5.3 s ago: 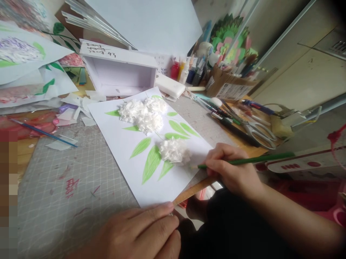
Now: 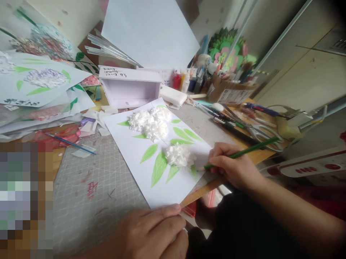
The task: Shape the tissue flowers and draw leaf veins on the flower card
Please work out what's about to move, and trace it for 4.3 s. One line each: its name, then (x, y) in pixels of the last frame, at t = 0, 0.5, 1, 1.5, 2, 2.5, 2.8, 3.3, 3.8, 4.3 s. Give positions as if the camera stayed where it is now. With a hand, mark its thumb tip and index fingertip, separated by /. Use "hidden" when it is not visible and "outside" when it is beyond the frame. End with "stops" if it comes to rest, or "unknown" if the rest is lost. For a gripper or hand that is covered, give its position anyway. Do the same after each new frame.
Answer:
green colored pencil: (242, 153) (242, 158) (242, 157) (240, 154) (243, 157) (243, 164) (245, 161) (243, 166) (246, 160) (245, 162)
right hand: (208, 158)/(214, 164) (208, 160)/(214, 167) (210, 162)/(216, 168) (207, 155)/(212, 161) (209, 163)/(216, 169) (209, 170)/(218, 179) (210, 166)/(217, 174) (210, 170)/(217, 180) (210, 164)/(217, 173) (208, 165)/(214, 174)

